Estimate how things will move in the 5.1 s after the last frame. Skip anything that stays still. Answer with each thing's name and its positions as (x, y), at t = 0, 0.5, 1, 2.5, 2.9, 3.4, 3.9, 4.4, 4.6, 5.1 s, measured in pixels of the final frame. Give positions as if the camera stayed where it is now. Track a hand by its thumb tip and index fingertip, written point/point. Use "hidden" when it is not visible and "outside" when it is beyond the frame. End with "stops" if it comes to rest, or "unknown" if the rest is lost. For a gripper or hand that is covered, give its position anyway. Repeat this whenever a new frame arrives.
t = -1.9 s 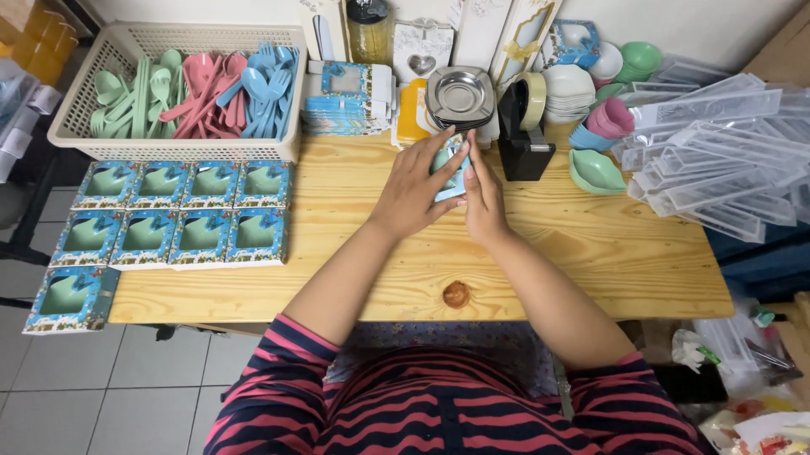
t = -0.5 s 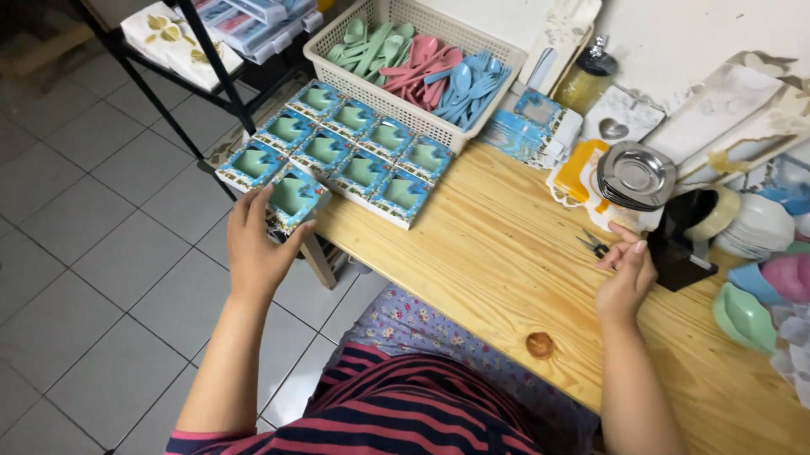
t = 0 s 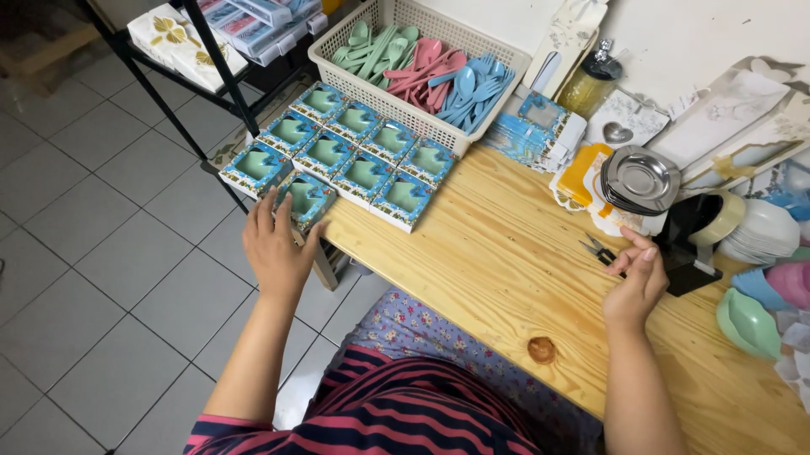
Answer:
empty blue folding window box: (548, 115) (548, 115) (548, 115) (548, 115) (548, 115) (548, 115) (584, 127) (622, 238) (614, 241) (623, 240)
left hand: (325, 221)/(289, 197) (312, 221)/(290, 202) (313, 220)/(291, 203) (311, 217)/(288, 197) (386, 255)/(373, 235) (533, 162)/(545, 129) (535, 155)/(552, 132) (611, 240)/(615, 220) (600, 240)/(608, 216) (603, 253)/(612, 202)
right hand: (654, 251)/(626, 230) (652, 248)/(628, 227) (651, 248)/(626, 228) (651, 250)/(623, 232) (646, 248)/(622, 229) (593, 246)/(592, 242) (596, 250)/(591, 243) (624, 238)/(615, 247) (622, 240)/(618, 242) (633, 244)/(648, 220)

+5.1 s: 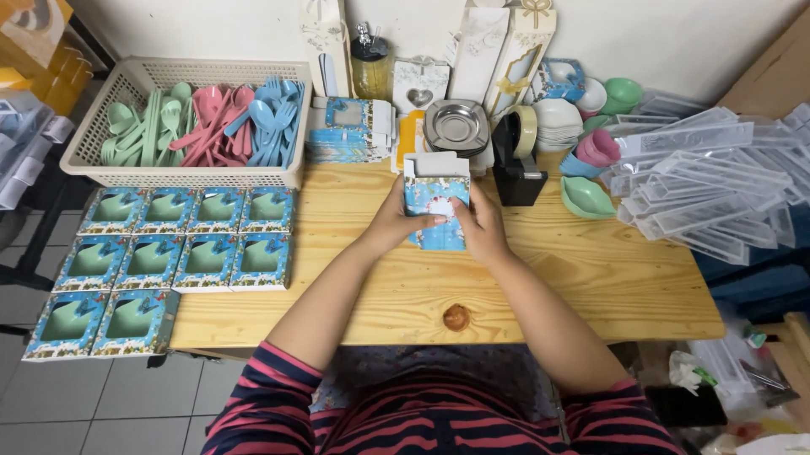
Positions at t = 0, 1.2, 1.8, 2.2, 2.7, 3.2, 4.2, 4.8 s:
empty blue folding window box: (437, 206) (435, 208) (439, 217) (423, 215) (414, 225) (429, 203) (437, 205) (438, 205)
left hand: (438, 219)/(424, 172) (425, 199)/(417, 170) (427, 205)/(423, 182) (416, 186)/(400, 172) (420, 194)/(412, 183) (439, 230)/(430, 164) (443, 228)/(443, 175) (445, 230)/(443, 175)
right hand: (456, 199)/(457, 173) (465, 193)/(461, 171) (471, 188)/(458, 179) (459, 197)/(476, 169) (443, 209)/(444, 201) (451, 196)/(460, 182) (467, 188)/(462, 168) (464, 190)/(461, 168)

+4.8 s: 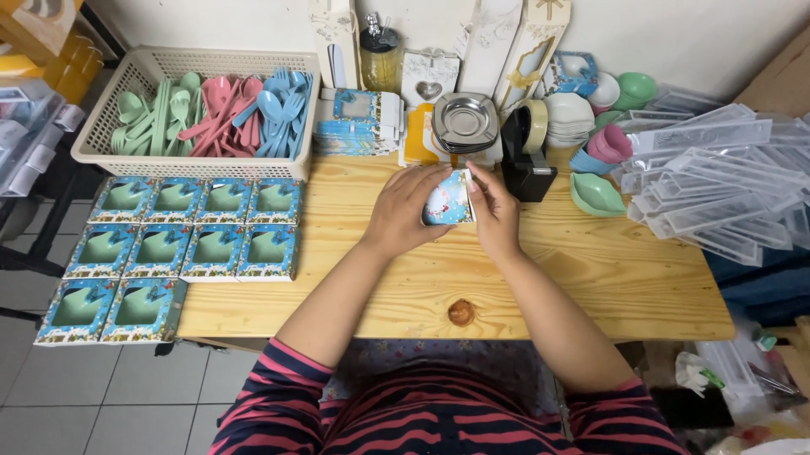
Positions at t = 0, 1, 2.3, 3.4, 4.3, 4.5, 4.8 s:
empty blue folding window box: (447, 198) (444, 195) (456, 164) (357, 147) (362, 149) stops
green leaf-shaped dish: (597, 192) (597, 192) (597, 192) (590, 188) (594, 184) (614, 176) (570, 148)
left hand: (453, 224)/(453, 169) (450, 223)/(445, 165) (443, 197)/(433, 158) (360, 157)/(334, 141) (395, 166)/(385, 146) (397, 167)/(386, 146) (422, 181)/(408, 152)
right hand: (473, 184)/(471, 162) (452, 201)/(465, 155) (468, 189)/(469, 162) (583, 188)/(595, 176) (572, 197)/(611, 183) (585, 188)/(633, 170) (560, 158)/(581, 126)

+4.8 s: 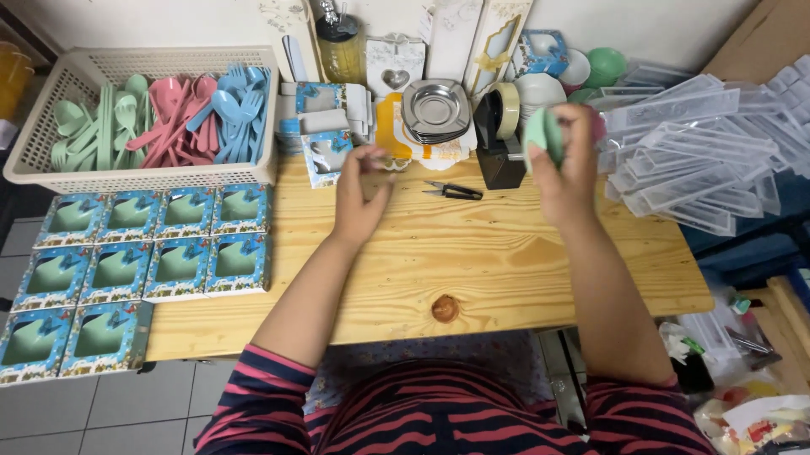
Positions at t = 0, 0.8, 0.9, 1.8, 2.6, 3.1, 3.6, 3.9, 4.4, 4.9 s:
green leaf-shaped dish: (543, 135) (409, 196) (402, 193) (388, 179) (403, 192) (405, 194) stops
black thread snips: (456, 191) (445, 188) (444, 185) (449, 183) (414, 212) (417, 205) (420, 211) (423, 204) (428, 199) (430, 194)
left hand: (395, 177)/(377, 149) (424, 202)/(420, 174) (416, 200)/(415, 170) (395, 175)/(389, 160) (410, 192)/(408, 174) (410, 198)/(410, 176) (409, 199)/(411, 178) (407, 197)/(409, 178) (411, 194)/(410, 171) (414, 194)/(412, 171)
right hand: (533, 145)/(553, 111) (441, 188)/(445, 167) (443, 193)/(446, 176) (444, 182)/(448, 163) (412, 220)/(401, 202) (417, 212)/(405, 186) (418, 219)/(401, 199) (421, 209)/(408, 192) (428, 205)/(414, 182) (434, 199)/(420, 175)

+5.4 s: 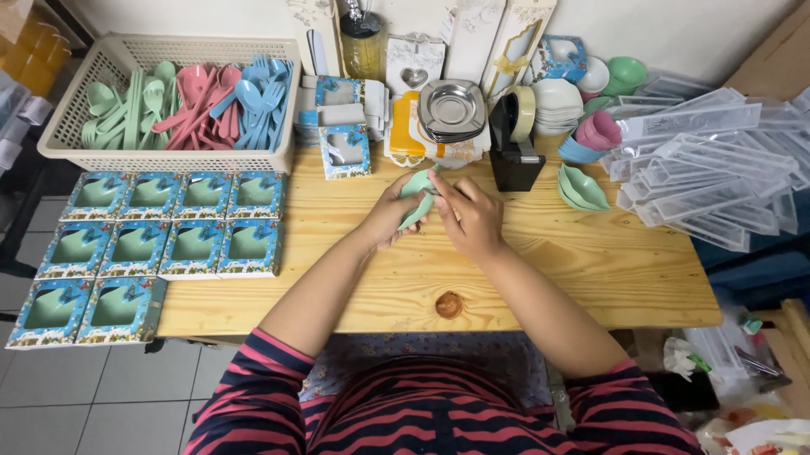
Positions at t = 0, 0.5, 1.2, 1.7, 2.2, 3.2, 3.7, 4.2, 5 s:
black thread snips: (440, 193) (443, 190) (441, 193) (442, 191) (447, 192) (449, 192) (441, 201) (445, 223) (435, 235)
right hand: (443, 198)/(431, 175) (442, 192)/(432, 170) (446, 196)/(434, 174) (447, 195)/(435, 172) (452, 195)/(439, 171) (454, 194)/(439, 169) (444, 204)/(430, 181) (427, 232)/(429, 189) (437, 213)/(415, 196)

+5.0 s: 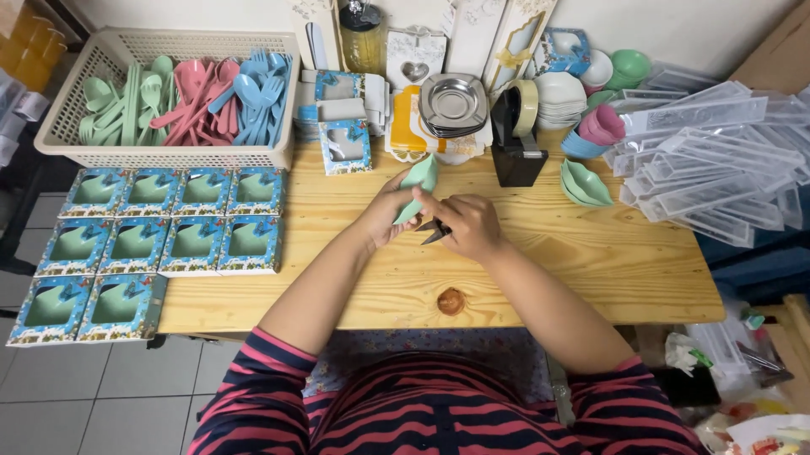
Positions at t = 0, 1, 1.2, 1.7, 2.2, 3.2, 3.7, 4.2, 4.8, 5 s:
green leaf-shaped dish: (418, 187) (404, 174) (411, 177) (411, 176) (435, 206) (432, 199) (429, 200) stops
black thread snips: (435, 230) (432, 243) (436, 236) (453, 214) (480, 192) (450, 179) (450, 182) stops
left hand: (425, 189)/(426, 167) (408, 175)/(410, 160) (413, 177)/(409, 153) (422, 174)/(404, 149) (432, 209)/(447, 169) (444, 222)/(445, 180) (442, 220)/(444, 179) (442, 225)/(446, 186) (448, 240)/(456, 191) (446, 236)/(457, 184)
right hand: (438, 208)/(416, 191) (413, 225)/(404, 217) (417, 218)/(412, 205) (433, 199)/(437, 187) (458, 177)/(451, 171) (456, 187)/(440, 157) (458, 190)/(439, 159) (455, 191)/(440, 159) (455, 194)/(435, 161) (458, 189)/(436, 165)

